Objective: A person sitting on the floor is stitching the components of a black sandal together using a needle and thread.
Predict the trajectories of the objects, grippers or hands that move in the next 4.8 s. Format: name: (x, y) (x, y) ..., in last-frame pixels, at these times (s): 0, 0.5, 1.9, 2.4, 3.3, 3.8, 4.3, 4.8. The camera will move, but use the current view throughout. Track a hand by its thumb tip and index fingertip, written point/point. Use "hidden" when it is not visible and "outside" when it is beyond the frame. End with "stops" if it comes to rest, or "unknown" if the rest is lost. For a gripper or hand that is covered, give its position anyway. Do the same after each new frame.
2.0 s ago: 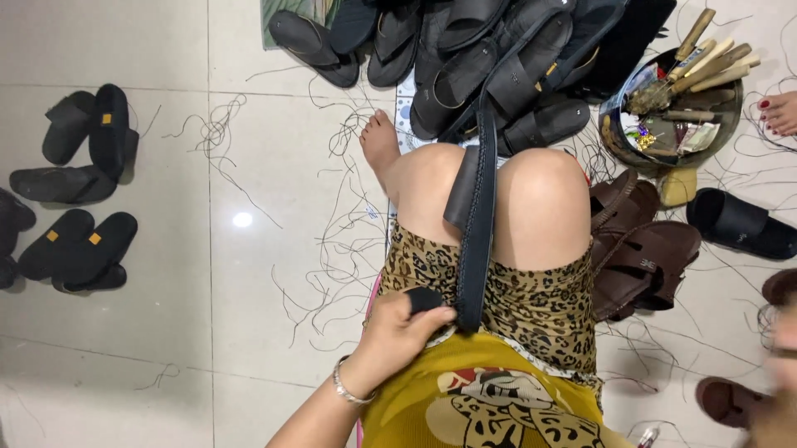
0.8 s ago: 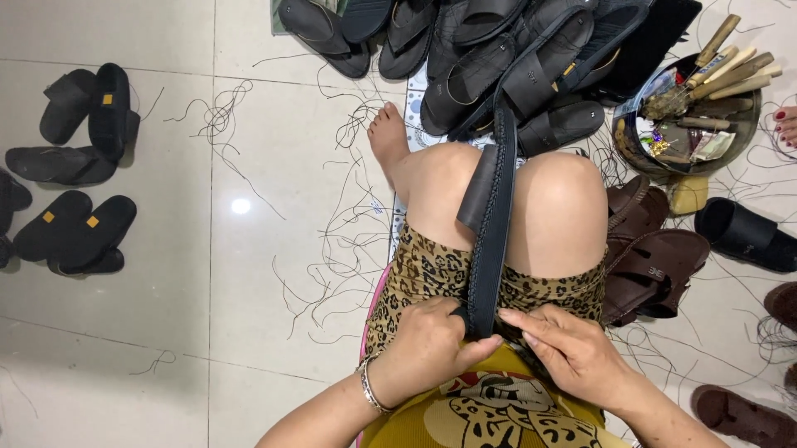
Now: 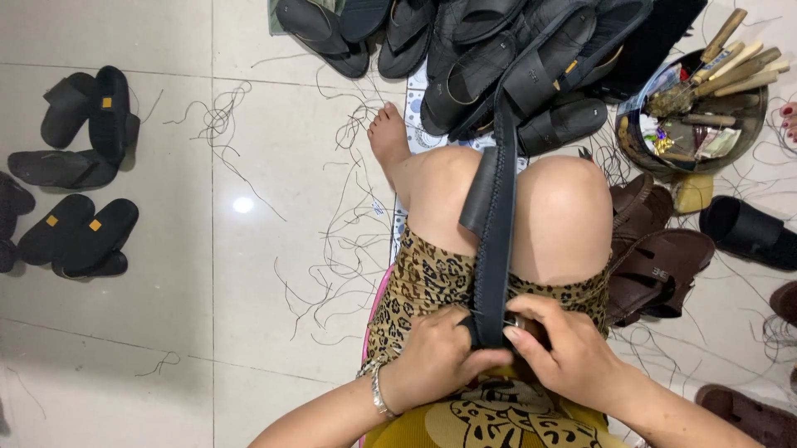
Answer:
black slide sandal with yellow sole label: (493, 220) (497, 226) (492, 227) (491, 229) (496, 230) (493, 230) (496, 232) (498, 237)
wooden-handled stitching awl: (522, 324) (523, 329) hidden (570, 359) (569, 334) (568, 343) (568, 352) hidden
left hand: (504, 355)/(464, 347) (452, 354)/(464, 338) (497, 335)/(478, 272) (510, 348)/(470, 265) (506, 343)/(481, 265) (510, 358)/(479, 256) (518, 373)/(484, 255) (513, 347)/(490, 267)
right hand: (515, 335)/(515, 306) (514, 346)/(518, 303) (718, 329)/(669, 312) (552, 355)/(543, 320) (551, 343)/(554, 361) (632, 325)/(616, 314) (557, 356)/(529, 350) (613, 343)/(621, 391)

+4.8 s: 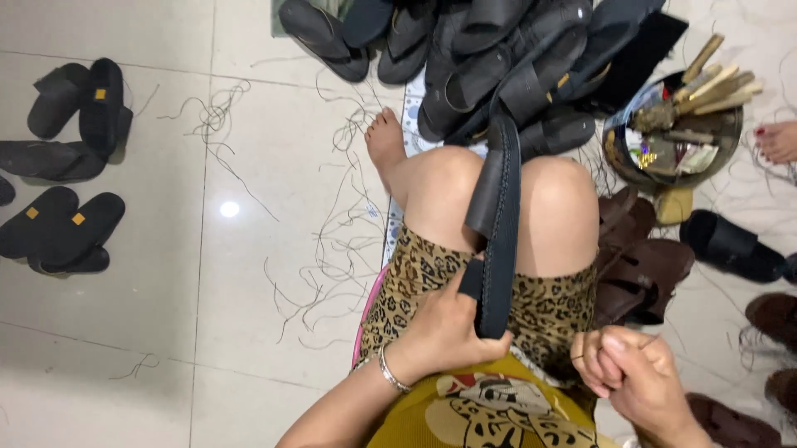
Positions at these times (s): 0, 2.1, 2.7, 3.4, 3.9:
black slide sandal with yellow sole label: (497, 224) (309, 277) (441, 277) (489, 284) (498, 286)
red thread snips: hidden (619, 243) (588, 327) (613, 325) (414, 334)
wooden-handled stitching awl: hidden (608, 279) hidden hidden (431, 346)
left hand: (511, 331)/(488, 254) (420, 333)/(438, 337) (544, 269)/(522, 288) (423, 336)/(408, 311) (366, 342)/(374, 355)
right hand: (608, 325)/(616, 372) (608, 245)/(613, 216) (568, 325)/(584, 299) (595, 322)/(594, 296) (418, 333)/(421, 316)

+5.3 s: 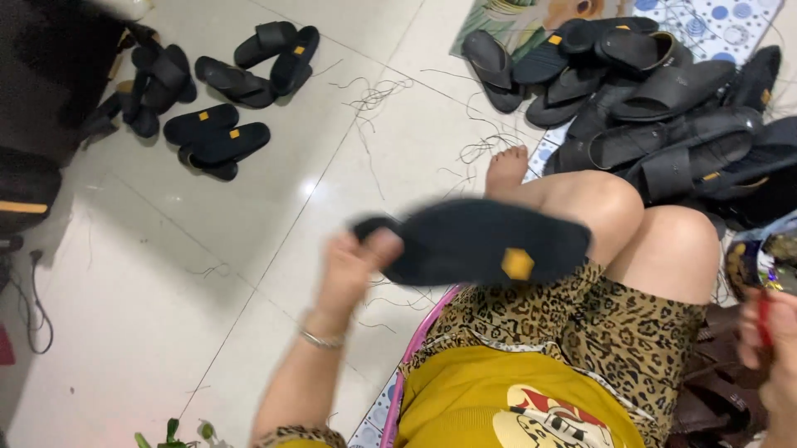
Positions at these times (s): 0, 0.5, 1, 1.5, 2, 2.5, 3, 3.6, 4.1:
black slide sandal with yellow sole label: (479, 243) (209, 69) (215, 105) stops
black slide sandal: (606, 151) (606, 151) (606, 151) (611, 149) (512, 105) (656, 284) (651, 309) (636, 314) (634, 309)
red thread snips: (763, 317) (731, 316) (735, 268) (666, 259) (620, 243) stops
left hand: (398, 239)/(396, 239) (314, 153)/(313, 168) (477, 218)/(471, 207) (579, 192)/(575, 188) (513, 121)/(500, 120) (641, 295)/(611, 283) (671, 325)/(638, 306) (550, 246)/(537, 242) (505, 182)/(492, 149)
right hand: (776, 306)/(754, 292) (737, 306)/(726, 300) (730, 278)/(725, 275) (671, 253)/(660, 265) (715, 272)/(711, 270) (792, 253)/(787, 222) (614, 355)/(610, 353) (647, 305)/(700, 253) (732, 324)/(786, 280)

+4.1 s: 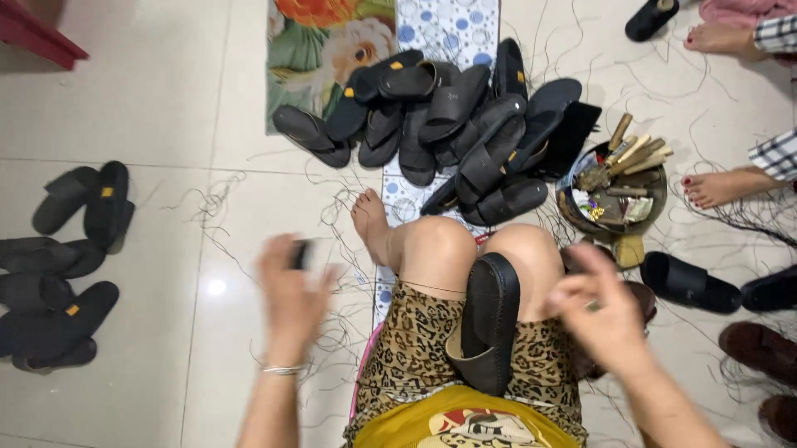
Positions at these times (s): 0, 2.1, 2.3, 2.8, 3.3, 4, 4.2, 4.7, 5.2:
black slide sandal: (487, 324) (478, 293) (477, 293) (478, 291) (479, 291) (487, 295) (485, 294) (486, 302) (479, 284)
wooden-handled stitching awl: hidden (498, 277) (498, 276) (497, 274) (497, 275) (506, 283) (579, 291) (558, 271) hidden
left hand: (336, 270)/(310, 248) (378, 166)/(370, 178) (377, 175)/(379, 186) (491, 174)/(479, 186) (456, 308)/(462, 296) (480, 285)/(472, 281) (486, 275)/(477, 283) (471, 262)/(473, 253) (463, 270)/(468, 260)
right hand: (550, 303)/(566, 248) (499, 284)/(507, 273) (498, 284)/(506, 273) (499, 281)/(510, 275) (499, 280)/(514, 278) (535, 301)/(507, 269) (610, 312)/(554, 268) (540, 277)/(552, 308) (514, 276)/(508, 278)

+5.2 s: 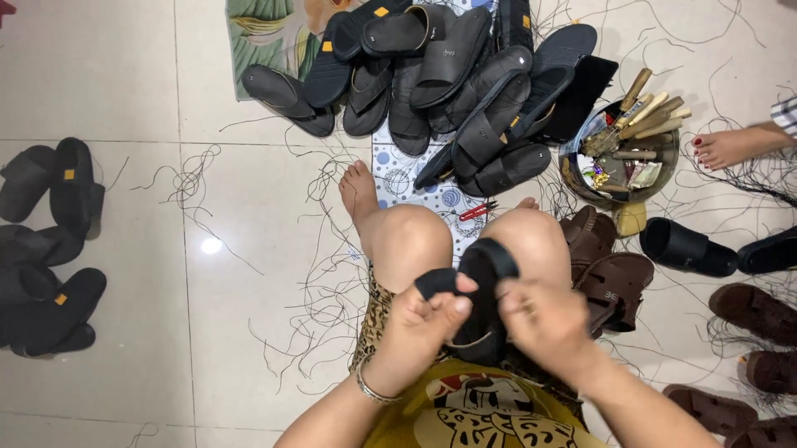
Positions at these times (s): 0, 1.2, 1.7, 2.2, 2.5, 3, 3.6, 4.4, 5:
wooden-handled stitching awl: hidden (565, 274) (527, 292) (494, 276) (508, 282) hidden hidden hidden (522, 303)
left hand: (467, 306)/(472, 289) (471, 314)/(465, 302) (369, 251)/(351, 223) (490, 297)/(456, 270) (476, 331)/(475, 317) (479, 289)/(471, 293) (462, 282)/(463, 256) (425, 311)/(429, 321) (286, 178)/(308, 184)
right hand: (520, 291)/(513, 292) (537, 290)/(521, 267) (552, 314)/(514, 282) (504, 289)/(507, 273) (516, 297)/(504, 267) (628, 312)/(555, 276) (552, 316)/(543, 303) unknown

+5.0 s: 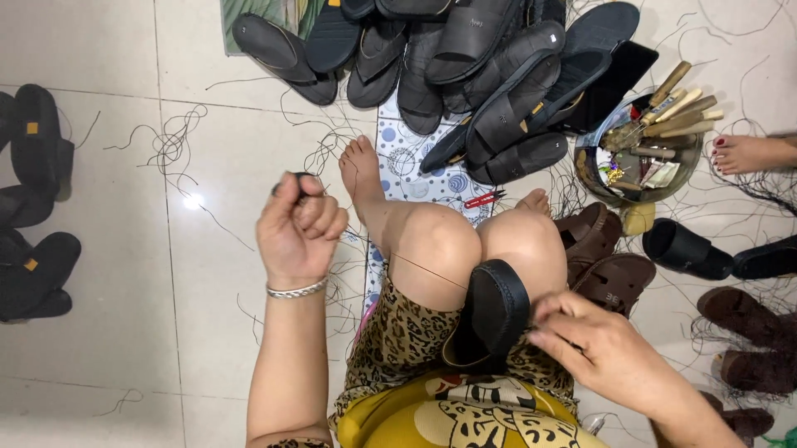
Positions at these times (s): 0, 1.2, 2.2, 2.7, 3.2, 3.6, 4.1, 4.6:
black slide sandal: (487, 316) (505, 310) (497, 310) (501, 310) (486, 318) (500, 317) (493, 316) (487, 321)
wooden-handled stitching awl: (543, 327) hidden (548, 296) (537, 298) (544, 303) (549, 307) (521, 293) (654, 321)
left hand: (290, 179)/(317, 189) (533, 326)/(543, 324) (515, 319)/(480, 284) (518, 364)/(491, 366) (470, 274)/(458, 296) (496, 323)/(495, 278) (497, 308)/(482, 260) (475, 279)/(483, 231)
right hand: (534, 340)/(534, 343) (622, 272)/(608, 248) (616, 333)/(543, 285) (545, 315)/(533, 283) (725, 230)/(710, 205) (579, 326)/(537, 295) (566, 316)/(544, 302) (651, 336)/(614, 292)

